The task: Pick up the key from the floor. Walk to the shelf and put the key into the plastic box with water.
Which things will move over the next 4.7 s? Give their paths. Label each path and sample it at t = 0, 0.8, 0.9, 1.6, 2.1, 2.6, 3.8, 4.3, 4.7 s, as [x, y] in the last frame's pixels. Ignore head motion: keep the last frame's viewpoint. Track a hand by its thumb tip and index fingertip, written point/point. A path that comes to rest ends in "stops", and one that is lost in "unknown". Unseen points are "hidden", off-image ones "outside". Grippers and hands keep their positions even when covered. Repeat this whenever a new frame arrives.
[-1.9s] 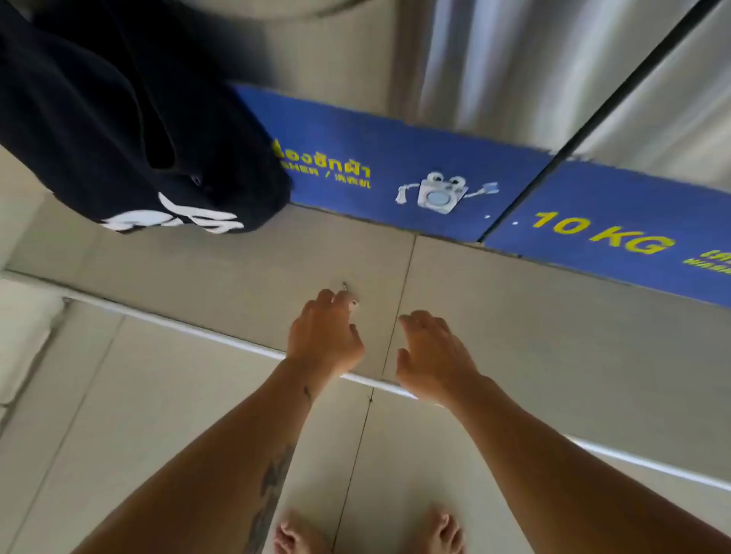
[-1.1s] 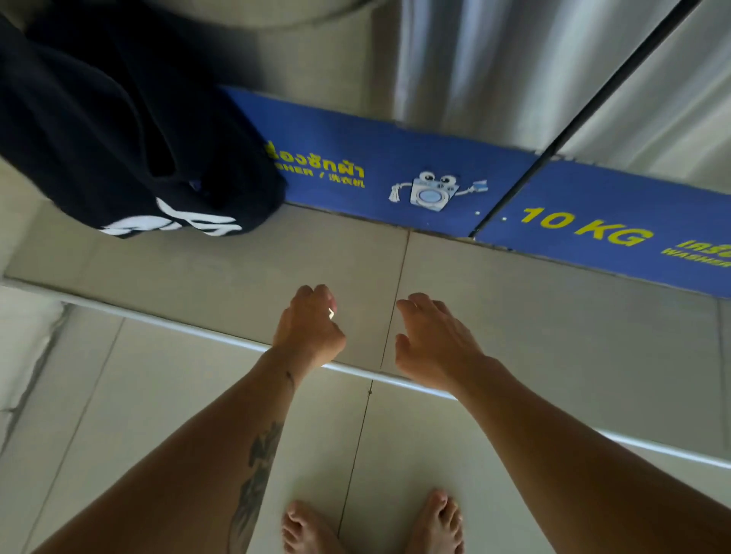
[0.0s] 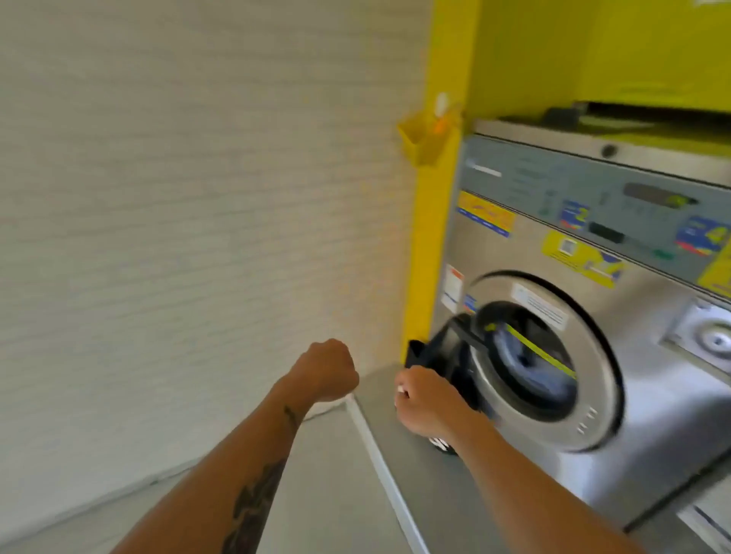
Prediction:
left hand: [332, 374]/[334, 383] outside outside unknown
right hand: [397, 391]/[399, 400] outside outside unknown

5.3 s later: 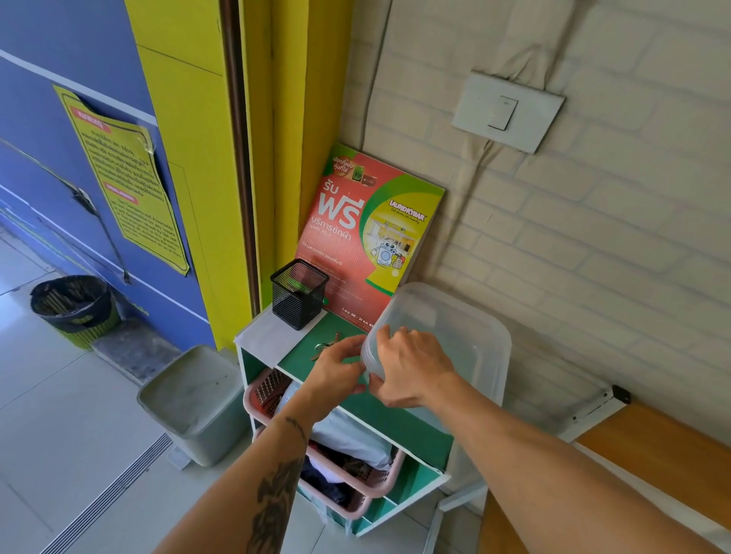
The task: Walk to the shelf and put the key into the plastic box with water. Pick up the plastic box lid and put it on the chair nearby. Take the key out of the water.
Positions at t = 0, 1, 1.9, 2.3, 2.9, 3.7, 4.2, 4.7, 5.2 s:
translucent plastic box lid: [440, 344] [437, 344] [463, 348] [592, 467] outside outside outside stops
left hand: [360, 370]/[376, 343] [397, 318]/[392, 298] [458, 353]/[430, 320] [615, 498]/[567, 430] outside outside outside [462, 475]/[474, 451] [330, 358]/[343, 340]
right hand: [372, 369]/[385, 321] [471, 353]/[487, 321] [514, 375]/[535, 346] [669, 514]/[683, 476] outside outside outside [559, 496]/[558, 439] [412, 402]/[427, 375]

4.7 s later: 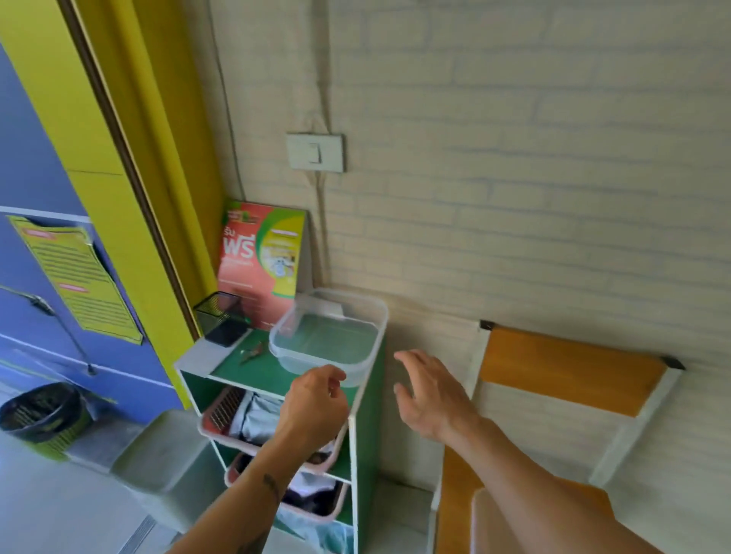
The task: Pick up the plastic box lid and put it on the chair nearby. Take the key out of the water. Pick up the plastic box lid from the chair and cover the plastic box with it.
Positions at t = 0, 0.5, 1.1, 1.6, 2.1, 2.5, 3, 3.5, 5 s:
small bunch of metal keys: [254, 351] hidden hidden [271, 315] [285, 328] [295, 337] [305, 347] stops
translucent plastic box lid: [503, 528] [503, 528] [503, 528] [503, 528] [503, 528] [503, 528] [503, 528] [503, 528] [528, 477]
left hand: [324, 384]/[337, 370] [242, 349]/[252, 335] [251, 360]/[263, 352] [271, 310]/[278, 304] [306, 334]/[321, 333] [310, 326]/[324, 323] [328, 324]/[343, 322] [454, 432]/[472, 433] [491, 460]/[482, 423]
right hand: [388, 376]/[390, 344] [305, 360]/[317, 341] [313, 365]/[312, 365] [316, 367]/[314, 368] [320, 371]/[318, 367] [319, 371]/[318, 366] [357, 353]/[370, 332] [517, 488]/[525, 463] [558, 499]/[575, 480]

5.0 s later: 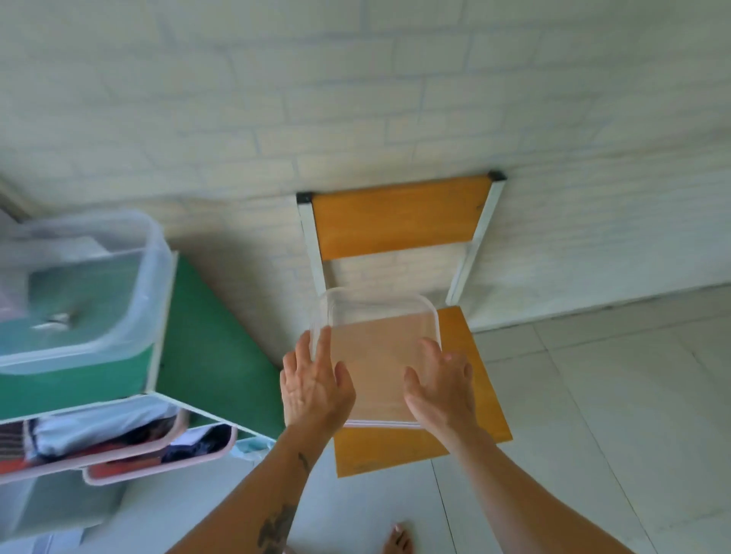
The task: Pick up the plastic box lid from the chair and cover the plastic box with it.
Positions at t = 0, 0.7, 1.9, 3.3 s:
translucent plastic box lid: [378, 358] [221, 258] [44, 278] [62, 282]
left hand: [338, 359]/[323, 323] [144, 261]/[103, 208] outside [13, 277]/[19, 229]
right hand: [409, 364]/[423, 336] [276, 258]/[294, 219] [68, 279]/[96, 238] [69, 274]/[96, 222]

